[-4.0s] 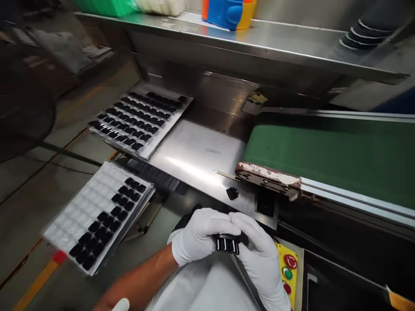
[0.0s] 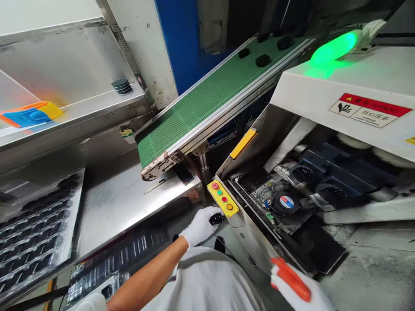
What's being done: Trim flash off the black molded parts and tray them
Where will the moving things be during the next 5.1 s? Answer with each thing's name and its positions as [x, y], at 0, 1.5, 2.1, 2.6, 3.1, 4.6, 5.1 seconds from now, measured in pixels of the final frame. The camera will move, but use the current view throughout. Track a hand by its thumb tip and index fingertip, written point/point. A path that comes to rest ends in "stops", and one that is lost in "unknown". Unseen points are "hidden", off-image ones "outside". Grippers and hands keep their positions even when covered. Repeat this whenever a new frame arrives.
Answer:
black molded part: [217, 219] [187, 217] [187, 217] [203, 217] [220, 230] [231, 244] [231, 278]
orange-red air blow gun: [290, 278] [203, 243] [216, 246] [313, 279] outside stops
left hand: [219, 225]/[225, 220] [189, 221]/[193, 213] [193, 213]/[194, 214] [208, 218]/[213, 213] [220, 236]/[230, 224] [239, 255]/[243, 252] [229, 272]/[235, 264]
right hand: [274, 278]/[274, 274] [221, 255]/[223, 259] [225, 263]/[227, 265] [299, 282]/[302, 282] [289, 287]/[294, 283] unknown

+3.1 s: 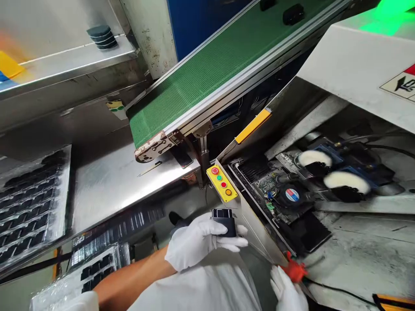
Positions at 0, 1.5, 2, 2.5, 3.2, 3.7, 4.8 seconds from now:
black molded part: [224, 222] [240, 241] [240, 281] [236, 273] [234, 297] [232, 292] [174, 246]
left hand: [225, 229]/[235, 215] [250, 258]/[252, 250] [238, 273]/[247, 270] [236, 288]/[237, 259] outside [231, 301]/outside [175, 265]/[173, 246]

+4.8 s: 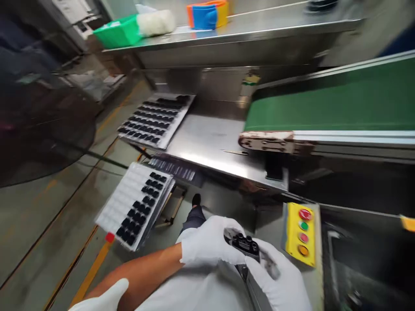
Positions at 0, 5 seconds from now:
left hand: [247, 268]/[244, 245] [190, 154]/[192, 155]

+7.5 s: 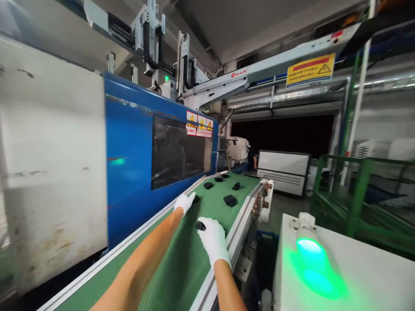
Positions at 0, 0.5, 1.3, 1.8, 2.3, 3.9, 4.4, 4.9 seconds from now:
black molded part: [201, 226] [206, 216] hidden hidden hidden hidden hidden hidden
black molded part: [195, 198] [178, 216] hidden hidden hidden hidden hidden hidden
left hand: [194, 195]/[189, 200] [181, 222]/[176, 216] unknown

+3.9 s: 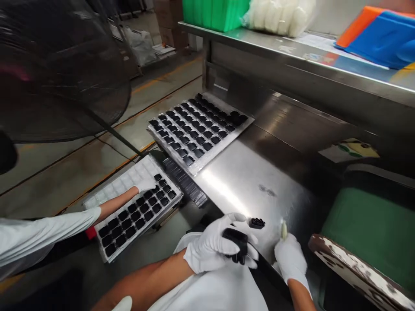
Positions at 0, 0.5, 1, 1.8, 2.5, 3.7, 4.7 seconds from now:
cream-handled trimming knife: [284, 231] [267, 243] [232, 269] [243, 297] [252, 280] [309, 229] [309, 229]
black molded part: [257, 223] [257, 223] [257, 223] [257, 223] [257, 223] [253, 236] outside
black molded part: [236, 244] [222, 251] [209, 257] [227, 282] [233, 268] [240, 219] outside
right hand: [288, 242]/[284, 243] outside [245, 284]/[227, 254] outside/[249, 273] [261, 286]/[256, 276] [246, 238]/[249, 232] outside

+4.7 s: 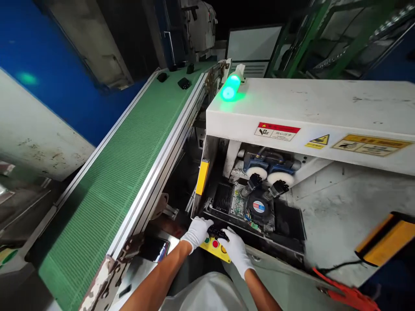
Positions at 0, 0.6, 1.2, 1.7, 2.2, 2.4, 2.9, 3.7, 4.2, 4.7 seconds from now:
black molded part: [184, 83] [184, 83] [184, 78] [176, 86] [178, 87] [178, 83] [155, 86] outside outside outside
black molded part: [162, 77] [162, 77] [162, 77] [164, 74] [167, 72] [168, 73] [77, 156] outside hidden outside
left hand: [205, 237]/[211, 227] [214, 223]/[214, 212] [151, 107]/[152, 116] [166, 74]/[165, 80] [172, 72]/[170, 76] [174, 77]/[170, 77] [93, 157]/[98, 159] outside unknown
right hand: [220, 241]/[219, 231] [208, 199]/[204, 197] [183, 81]/[190, 77] [182, 86]/[178, 86] [181, 87]/[181, 86] [178, 86]/[181, 83] [146, 85]/[153, 82] outside unknown

